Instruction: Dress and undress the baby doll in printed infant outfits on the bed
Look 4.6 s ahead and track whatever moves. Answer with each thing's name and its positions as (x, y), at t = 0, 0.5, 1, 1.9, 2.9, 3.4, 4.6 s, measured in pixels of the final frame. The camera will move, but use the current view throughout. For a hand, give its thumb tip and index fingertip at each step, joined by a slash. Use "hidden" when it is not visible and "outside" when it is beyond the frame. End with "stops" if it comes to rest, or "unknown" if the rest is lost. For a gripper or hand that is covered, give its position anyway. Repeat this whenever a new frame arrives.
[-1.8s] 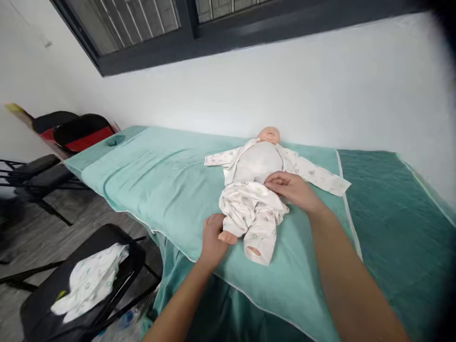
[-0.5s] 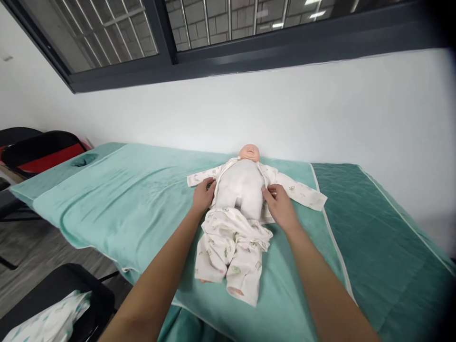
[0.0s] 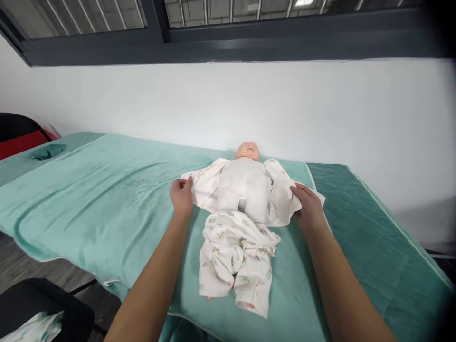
white printed baby pants: (237, 255) (237, 255) (235, 266) (243, 267) (243, 265) (237, 253) (240, 246)
white printed baby shirt: (280, 192) (289, 191) stops
left hand: (193, 177)/(191, 183) (189, 188)/(190, 189) (215, 232)/(220, 227) (213, 250)/(228, 241) (246, 231)/(240, 234) (227, 192)/(222, 199) (222, 188)/(221, 196)
right hand: (290, 186)/(290, 187) (320, 217)/(320, 212) (263, 246)/(265, 237) (274, 231)/(276, 231) (265, 231)/(268, 234) (263, 232)/(267, 241) (265, 197)/(275, 205)

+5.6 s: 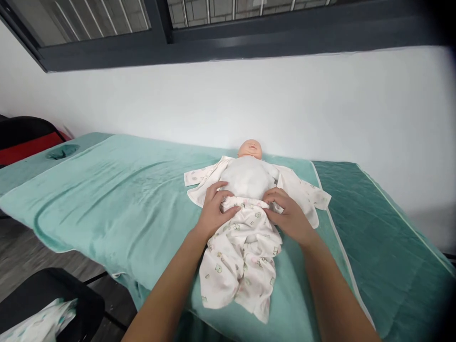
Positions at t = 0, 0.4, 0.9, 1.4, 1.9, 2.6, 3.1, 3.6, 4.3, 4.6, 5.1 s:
white printed baby pants: (241, 249) (238, 241) (238, 238) (241, 238) (243, 241) (244, 244) (245, 242) (243, 240) (248, 238) stops
left hand: (238, 207)/(233, 197) (224, 184)/(223, 193) (221, 181)/(216, 188) (224, 181)/(217, 189) (223, 185)/(219, 189) (226, 192)/(224, 190) (232, 187)/(230, 181) (219, 179)/(224, 177) (230, 188)/(234, 178) (227, 193)/(233, 179) (224, 183)/(226, 176)
right hand: (262, 207)/(264, 209) (256, 202)/(262, 204) (269, 188)/(271, 194) (267, 186)/(268, 190) (273, 198)/(271, 195) (268, 198)/(267, 193) (268, 196)/(269, 193) (269, 196)/(267, 193) (267, 191)/(266, 184) (269, 188)/(267, 184) (271, 183)/(273, 184)

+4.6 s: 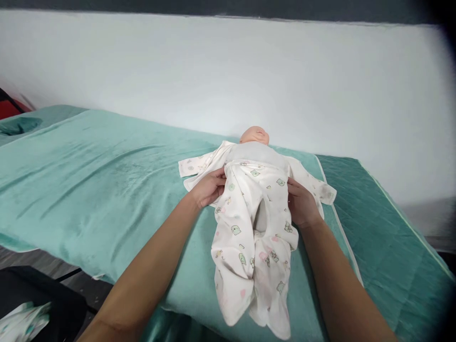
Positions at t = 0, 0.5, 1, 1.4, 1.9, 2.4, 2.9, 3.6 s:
white printed baby pants: (255, 237) (252, 236) (250, 237) (249, 239) (248, 239) (249, 235) (249, 221) (248, 216)
left hand: (231, 187)/(237, 171) (227, 175)/(229, 167) (232, 171)/(235, 167) (237, 173)/(231, 173) (235, 176)/(234, 175) (235, 161)/(232, 164) (240, 156)/(237, 161) (239, 147)/(235, 150)
right hand: (280, 184)/(276, 178) (281, 178)/(282, 178) (275, 184)/(277, 180) (270, 185)/(278, 187) (272, 185)/(277, 189) (272, 169)/(275, 174) (268, 164)/(271, 169) (268, 154)/(271, 159)

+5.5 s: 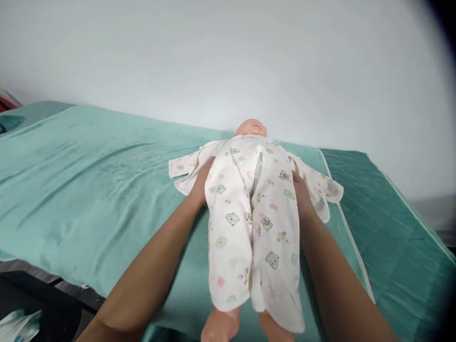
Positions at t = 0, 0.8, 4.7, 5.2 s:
white printed baby pants: (254, 214) (246, 207) (245, 221) (244, 219)
right hand: (275, 172)/(274, 173) (269, 186)/(267, 179) (271, 179)/(267, 169) (274, 177)/(268, 168)

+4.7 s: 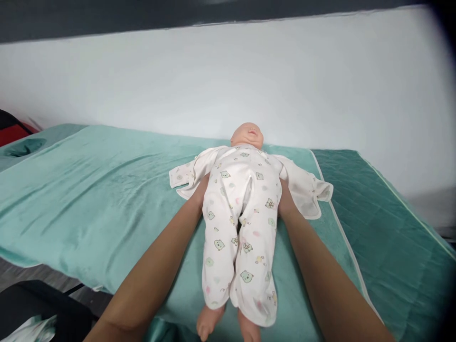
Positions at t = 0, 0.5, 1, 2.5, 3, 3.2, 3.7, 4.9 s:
white printed baby pants: (241, 220) (240, 218) (241, 213) (238, 212) (239, 217) (239, 214) (237, 220) (235, 233)
right hand: (261, 179)/(259, 171) (264, 177)/(259, 170) (268, 176)/(264, 166) (254, 152)/(259, 160) (258, 154)/(253, 153) (264, 166)/(258, 157) (242, 286)/(240, 259) (212, 316)/(215, 317)

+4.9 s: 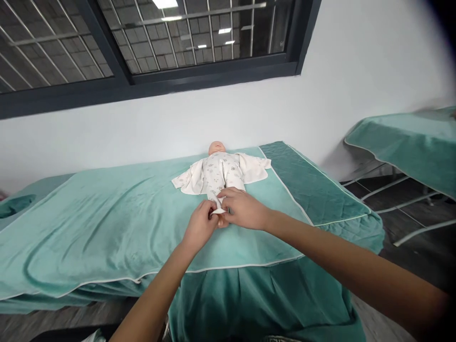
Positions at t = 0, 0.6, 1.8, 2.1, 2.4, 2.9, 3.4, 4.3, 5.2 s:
white printed baby pants: (222, 181) (226, 184) (226, 190) (226, 185) (227, 183) (223, 187) (222, 190) stops
white printed baby shirt: (251, 168) (251, 168) (251, 168) (251, 168) (251, 168) (251, 168) (251, 168) (250, 172) (236, 168)
left hand: (212, 215)/(214, 213) (229, 216)/(232, 210) (207, 197)/(208, 189) (218, 189)/(218, 180) (218, 188)/(216, 177) (210, 188)/(211, 183) (210, 199)/(212, 191) (192, 190)/(182, 186) (180, 187)/(179, 190)
right hand: (223, 214)/(224, 215) (251, 212)/(247, 204) (239, 192)/(234, 188) (237, 186)/(233, 181) (235, 187)/(232, 181) (235, 192)/(235, 194) (235, 195)/(236, 197) (261, 177)/(267, 181) (229, 158)/(231, 162)

